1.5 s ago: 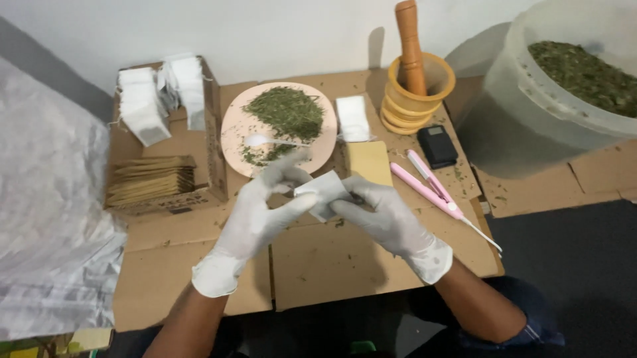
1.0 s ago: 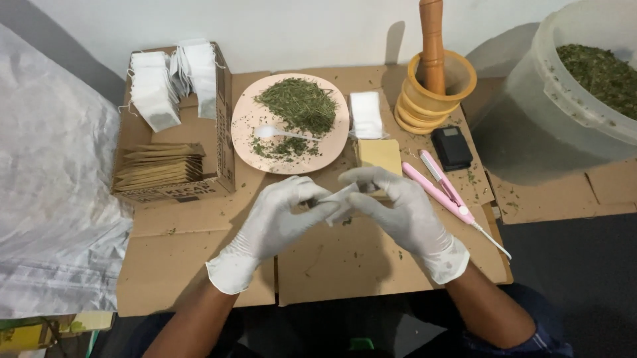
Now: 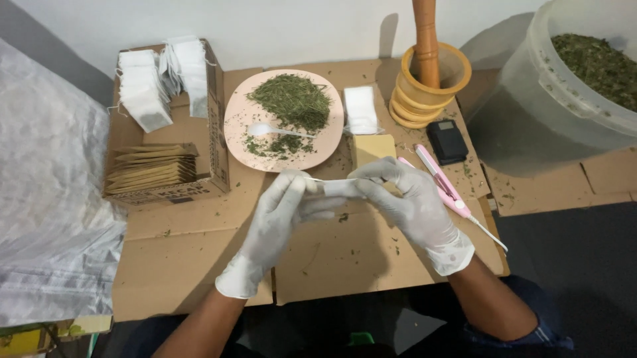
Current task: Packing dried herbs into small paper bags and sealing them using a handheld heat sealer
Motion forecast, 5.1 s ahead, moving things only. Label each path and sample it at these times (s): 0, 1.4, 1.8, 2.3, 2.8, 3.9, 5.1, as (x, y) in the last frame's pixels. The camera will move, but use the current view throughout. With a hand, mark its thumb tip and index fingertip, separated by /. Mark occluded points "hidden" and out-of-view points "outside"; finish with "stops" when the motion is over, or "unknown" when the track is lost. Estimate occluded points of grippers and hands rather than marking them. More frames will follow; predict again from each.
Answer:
white tea bag: (338, 188) (322, 203) (334, 211) (336, 214) (337, 214) hidden hidden
pink handheld heat sealer: (440, 183) (372, 209) (358, 216) (354, 220) (352, 219) (352, 224) (335, 213)
left hand: (298, 180)/(314, 192) (293, 198)/(308, 205) (299, 197)/(313, 207) (300, 201)/(314, 212) (301, 201)/(314, 209) (306, 205)/(314, 215) (291, 207)/(306, 191)
right hand: (358, 189)/(354, 183) (384, 229)/(368, 197) (373, 234)/(354, 196) (372, 231)/(352, 198) (366, 230)/(350, 202) (365, 235)/(349, 208) (347, 230)/(335, 201)

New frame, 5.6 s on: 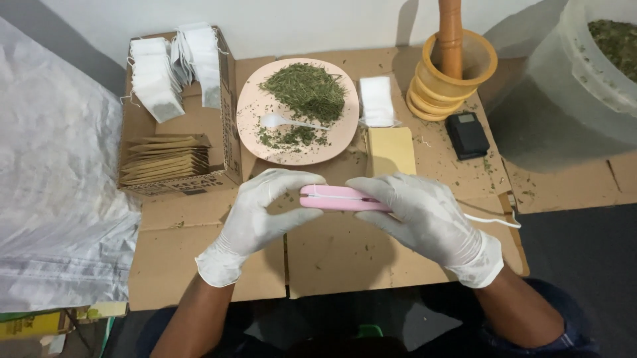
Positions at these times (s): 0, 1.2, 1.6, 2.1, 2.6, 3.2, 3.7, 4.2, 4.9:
left hand: (323, 212)/(319, 180) (332, 215)/(334, 182) (330, 214)/(332, 182) (331, 217)/(328, 188) (331, 216)/(328, 192) (333, 216)/(329, 192) (332, 213)/(329, 194) (332, 213)/(329, 193) (334, 216)/(333, 190)

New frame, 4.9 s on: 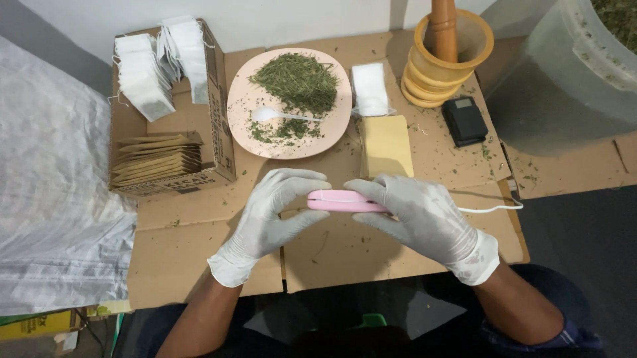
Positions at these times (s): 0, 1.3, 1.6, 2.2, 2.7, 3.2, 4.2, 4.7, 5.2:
white tea bag: hidden (320, 168) (303, 160) (295, 156) (292, 158) (289, 158) (319, 177) (335, 196) (327, 188)
pink handheld heat sealer: (354, 201) (431, 159) (463, 146) (444, 159) hidden hidden (420, 195) stops
small brown paper bag: (387, 145) (387, 145) (387, 145) (387, 145) (387, 145) (385, 146) (401, 107) (309, 221) (292, 175)
left hand: (329, 212)/(327, 186) (303, 185)/(307, 170) (290, 170)/(263, 125) (280, 170)/(243, 123) (276, 170)/(242, 124) (276, 168)/(241, 122) (300, 183)/(281, 133) (326, 201)/(321, 190) (315, 196)/(310, 181)
right hand: (361, 215)/(350, 184) (427, 181)/(429, 114) (453, 169)/(470, 136) (438, 178)/(456, 146) (392, 179)/(391, 154) (398, 181)/(397, 162) (430, 106)/(427, 98) (358, 176)/(348, 171) (334, 190)/(321, 147)

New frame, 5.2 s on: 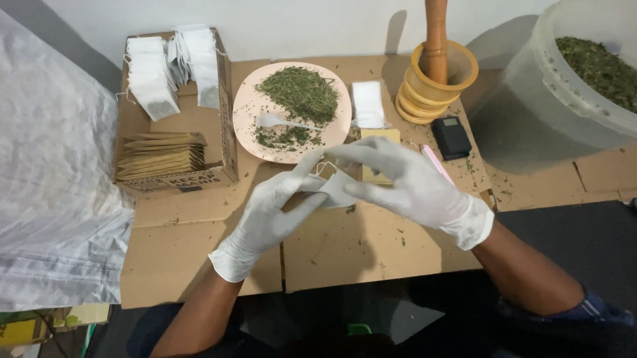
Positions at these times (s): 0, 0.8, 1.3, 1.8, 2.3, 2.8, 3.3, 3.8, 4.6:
white tea bag: (337, 190) (334, 186) (328, 187) (394, 128) (353, 212) (347, 220) (352, 218) (341, 222) (338, 221)
small brown paper bag: (333, 164) (323, 162) (322, 165) (318, 196) (329, 194) (320, 186) (321, 191) (320, 189) (319, 195)
left hand: (324, 197)/(323, 182) (322, 186)/(311, 145) (312, 187)/(297, 141) (297, 186)/(295, 137) (321, 192)/(321, 181) (327, 186)/(318, 194) (323, 190)/(319, 201) (324, 195)/(318, 202) (330, 191)/(306, 196)
right hand: (348, 189)/(335, 152) (344, 183)/(332, 167) (355, 188)/(327, 179) (402, 148)/(392, 138) (346, 199)/(347, 202) (332, 201)/(340, 202) (332, 201)/(333, 203) (336, 204)/(342, 193) (330, 207)/(337, 203)

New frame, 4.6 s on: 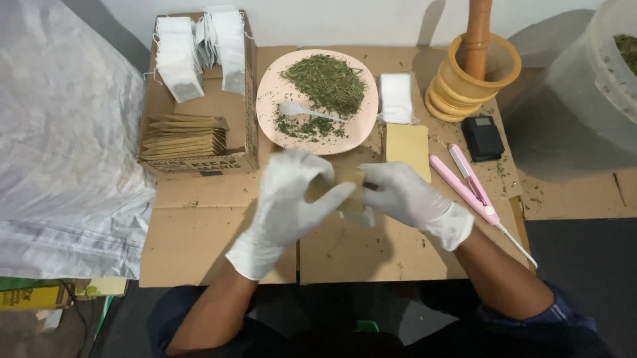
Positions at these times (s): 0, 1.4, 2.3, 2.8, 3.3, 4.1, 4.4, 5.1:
white tea bag: (358, 215) (408, 177) (372, 170) (361, 164) (352, 161) (341, 161) (339, 167) (333, 177)
small brown paper bag: (341, 187) (334, 183) (337, 187) (338, 182) (332, 179) (331, 180) (326, 182) (320, 187)
left hand: (355, 184)/(329, 187) (346, 204)/(331, 154) (357, 215)/(331, 157) (362, 211)/(328, 157) (355, 198)/(320, 151) (353, 200)/(317, 151) (353, 196)/(314, 160) (340, 187)/(310, 162)
right hand: (351, 200)/(358, 196) (405, 176)/(403, 167) (359, 179)/(366, 144) (353, 170)/(353, 146) (353, 175)/(348, 160) (354, 174)/(336, 154) (343, 171)/(347, 155) (339, 186)/(336, 174)

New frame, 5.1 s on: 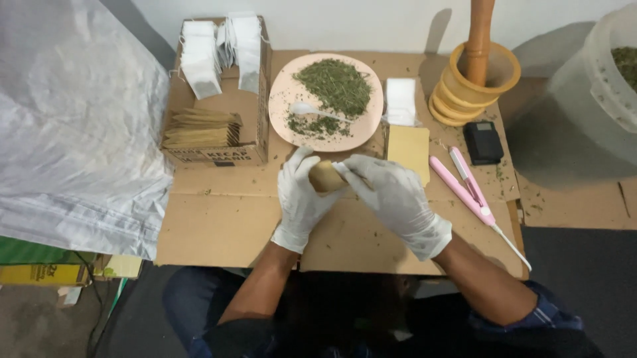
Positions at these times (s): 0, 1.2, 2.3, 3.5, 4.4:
small brown paper bag: (326, 177) (328, 179) (340, 197) (358, 200) (341, 196)
left hand: (346, 180)/(317, 154) (337, 185)/(322, 163) (347, 211)/(345, 192) (357, 211)/(365, 204) (340, 217)/(346, 208)
right hand: (343, 175)/(340, 164) (328, 196)/(346, 196) (359, 222)/(337, 212) (376, 221)/(360, 206) (403, 203)/(391, 175)

